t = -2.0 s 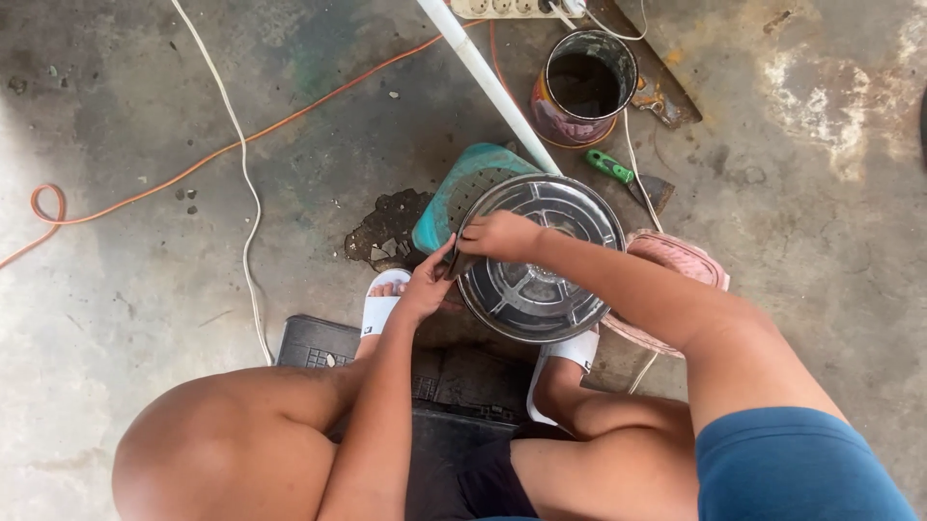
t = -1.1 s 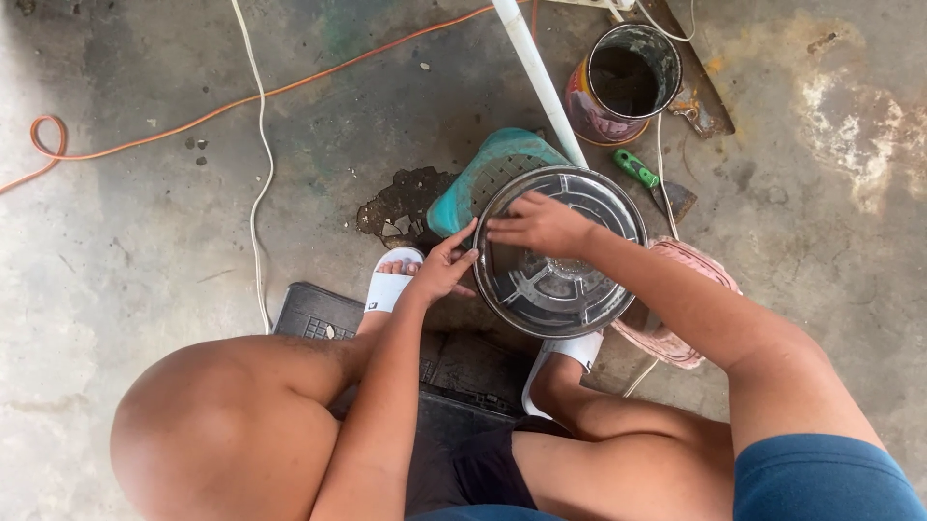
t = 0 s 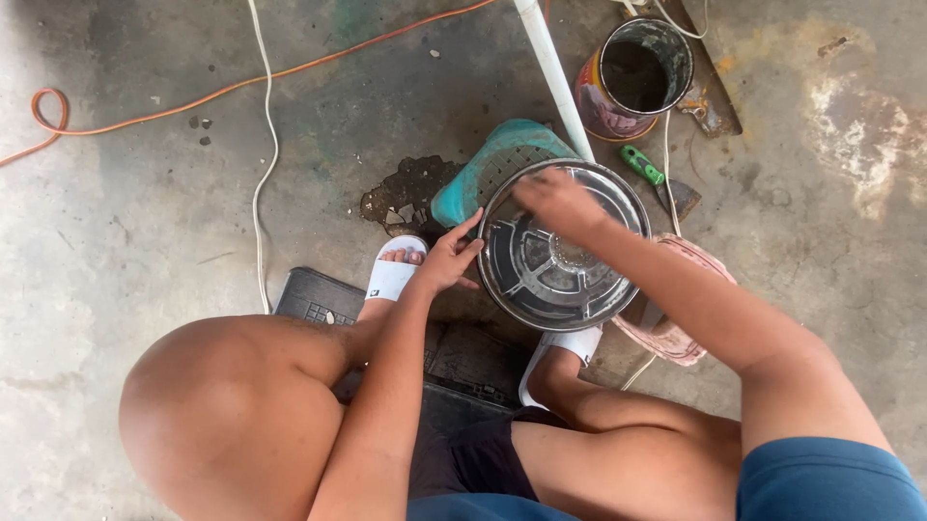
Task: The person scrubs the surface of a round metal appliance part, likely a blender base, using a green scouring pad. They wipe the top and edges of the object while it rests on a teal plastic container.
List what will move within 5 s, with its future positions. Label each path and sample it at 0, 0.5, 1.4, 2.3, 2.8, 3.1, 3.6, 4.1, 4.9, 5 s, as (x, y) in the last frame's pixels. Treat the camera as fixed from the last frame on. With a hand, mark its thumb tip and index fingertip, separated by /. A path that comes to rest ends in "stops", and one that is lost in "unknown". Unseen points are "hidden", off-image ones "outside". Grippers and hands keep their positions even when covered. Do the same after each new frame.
dark brown abrasive pad: (510, 210) (502, 207) (494, 223) (494, 223) (500, 228) (505, 224) (520, 231) (537, 213) (560, 233) (563, 235)
right hand: (527, 202)/(513, 192) (520, 197)/(506, 190) (517, 217)/(505, 209) (510, 216)/(507, 208) (521, 229)/(504, 207) (525, 237)/(522, 219) (534, 234)/(524, 219) (533, 233)/(533, 215) (545, 263)/(547, 246) (548, 261)/(557, 250)

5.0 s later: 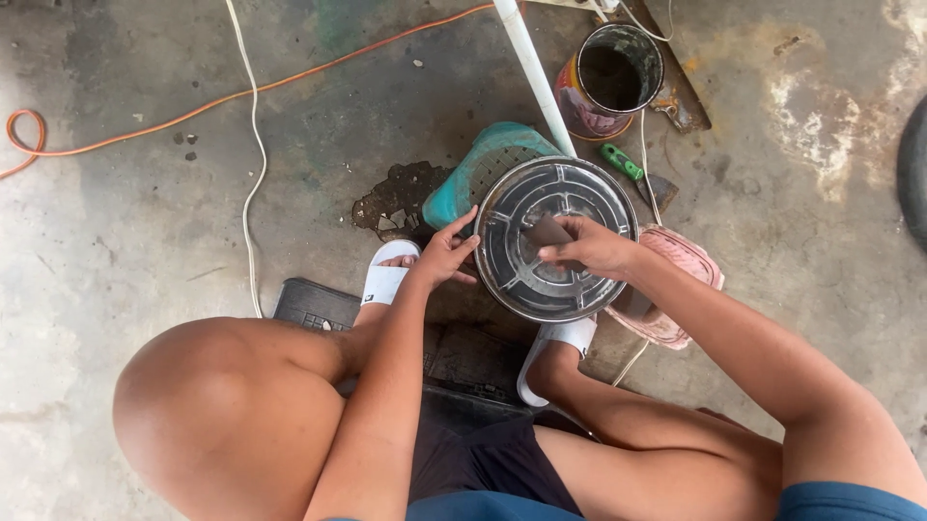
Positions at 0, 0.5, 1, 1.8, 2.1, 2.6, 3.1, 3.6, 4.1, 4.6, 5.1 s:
round metal drum: (555, 239) (557, 232) (572, 244) (572, 244) (572, 244) (572, 244) (572, 244) (579, 253) (578, 247) stops
dark brown abrasive pad: (547, 233) (559, 211) (523, 229) (542, 221) (539, 229) (531, 231) (507, 239) (506, 254) (503, 243) (517, 250) (516, 258)
left hand: (476, 239)/(475, 208) (478, 233)/(473, 205) (507, 219)/(494, 197) (536, 202)/(527, 163) (542, 207)/(536, 174) (519, 223)/(497, 201) (492, 224)/(494, 214) (492, 228)/(502, 213) (488, 229)/(495, 214) (498, 223)/(496, 211) (497, 223)/(495, 212)
right hand: (535, 259)/(543, 248) (545, 225)/(553, 232) (541, 263)/(521, 254) (554, 226)/(557, 218) (550, 228)/(559, 218) (518, 243)/(550, 217) (499, 252)/(502, 245) (504, 261)/(504, 257) (507, 253)/(504, 249) (517, 261)/(516, 258) (511, 270)/(512, 268)

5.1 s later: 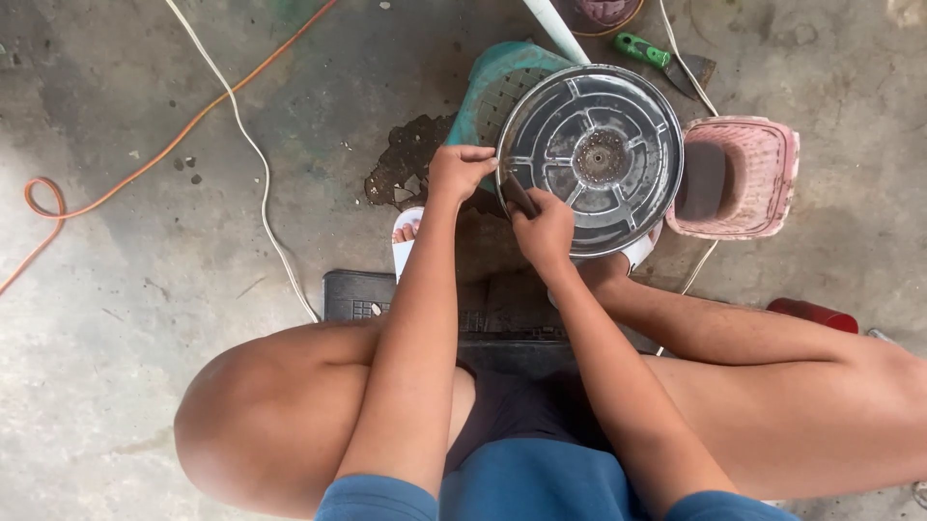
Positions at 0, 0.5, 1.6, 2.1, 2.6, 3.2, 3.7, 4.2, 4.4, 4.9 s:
dark brown abrasive pad: (517, 195) (503, 185) (512, 204) (503, 180) (500, 206) (514, 231) (498, 213) (497, 208) (521, 234) (512, 227)
left hand: (493, 161)/(490, 148) (492, 161)/(490, 149) (494, 160)/(490, 150) (492, 156)/(489, 147) (513, 116)/(513, 100) (474, 137)/(477, 118) (486, 141)/(488, 122) stops
right hand: (515, 208)/(515, 207) (508, 198)/(510, 192) (516, 217)/(509, 199) (512, 194)/(503, 173) (505, 217)/(498, 199) (530, 236)/(509, 223) (518, 222)/(506, 210) (515, 219)/(501, 204) (544, 248)/(526, 232) (530, 235)/(512, 222)

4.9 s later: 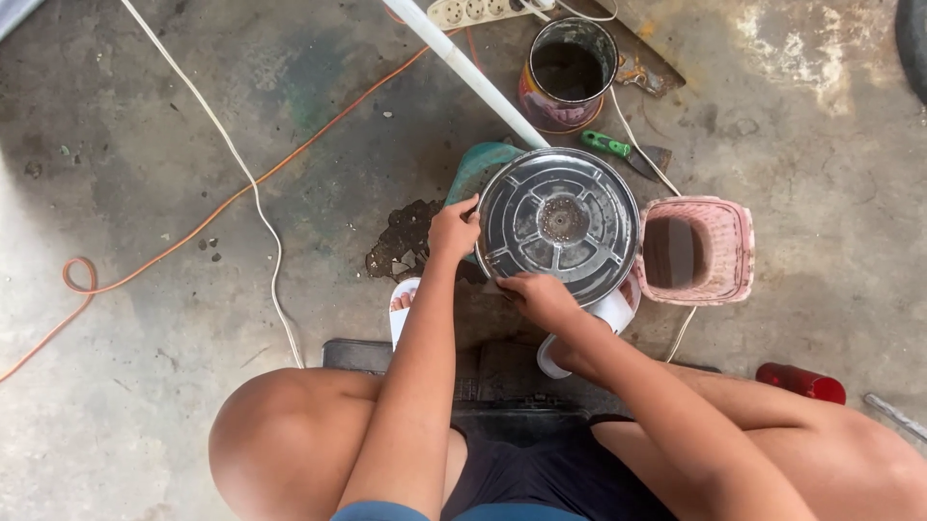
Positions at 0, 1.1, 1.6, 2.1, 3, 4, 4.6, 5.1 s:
dark brown abrasive pad: (501, 289) (497, 279) (505, 288) (504, 292) (499, 285) (493, 279) (484, 274) (501, 289)
right hand: (518, 296)/(501, 286) (510, 289)/(495, 276) (521, 301)/(503, 285) (527, 302)/(507, 288) (518, 298)/(498, 279) (512, 292)/(493, 274) (504, 288)/(489, 269) (524, 302)/(503, 283)

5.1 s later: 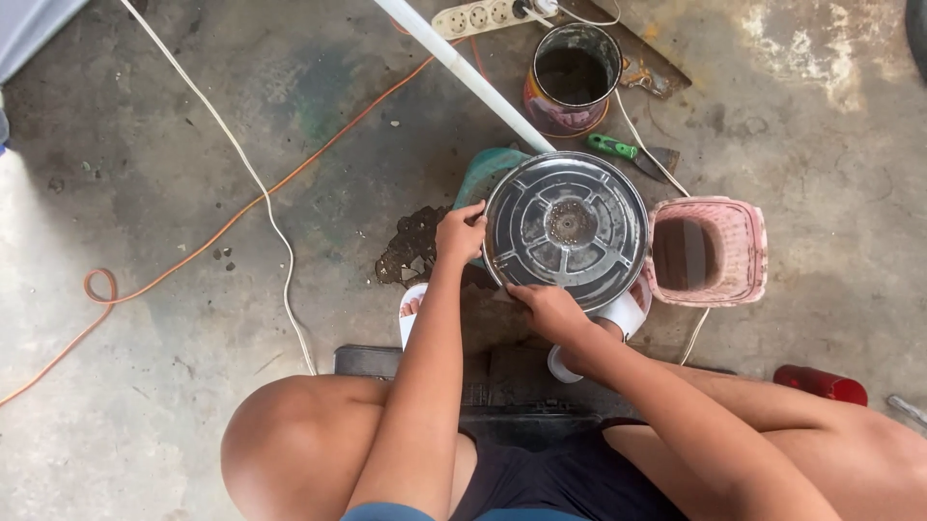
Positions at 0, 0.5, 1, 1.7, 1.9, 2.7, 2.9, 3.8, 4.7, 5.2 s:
right hand: (531, 307)/(510, 289) (529, 306)/(509, 286) (528, 307)/(509, 289) (524, 303)/(505, 286) (520, 296)/(500, 277) (521, 298)/(502, 278) (528, 305)/(506, 284) (532, 311)/(512, 294) (528, 304)/(508, 287) (512, 290)/(499, 278)

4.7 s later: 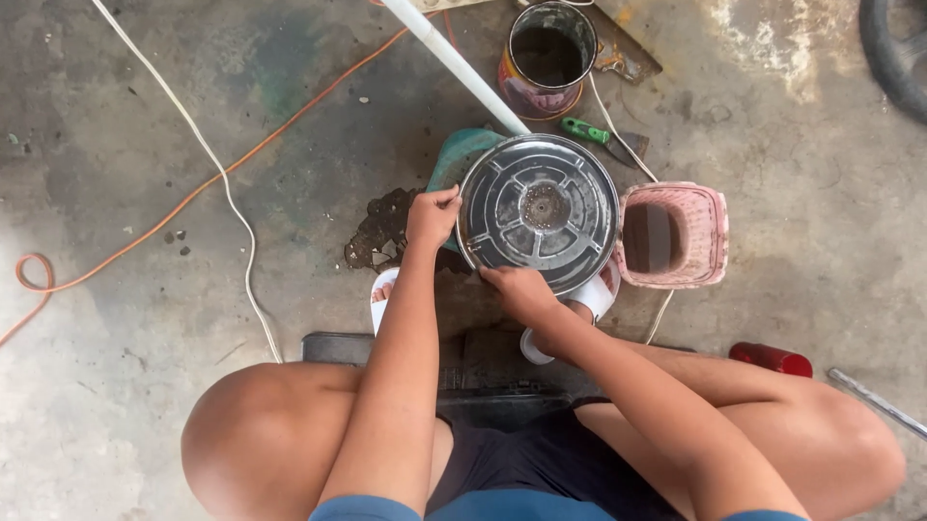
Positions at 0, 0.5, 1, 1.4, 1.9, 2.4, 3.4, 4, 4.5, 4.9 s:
dark brown abrasive pad: (481, 278) (472, 266) (468, 256) (468, 255) (472, 257) (475, 265) (470, 256) (469, 253) (474, 266) (472, 265)
right hand: (501, 288)/(482, 271) (486, 275)/(473, 261) (482, 264)/(469, 249) (481, 264)/(468, 250) (480, 264)/(471, 250) (487, 283)/(475, 261) (482, 267)/(471, 247) (479, 261)/(468, 244) (489, 276)/(475, 252) (488, 278)/(474, 254)

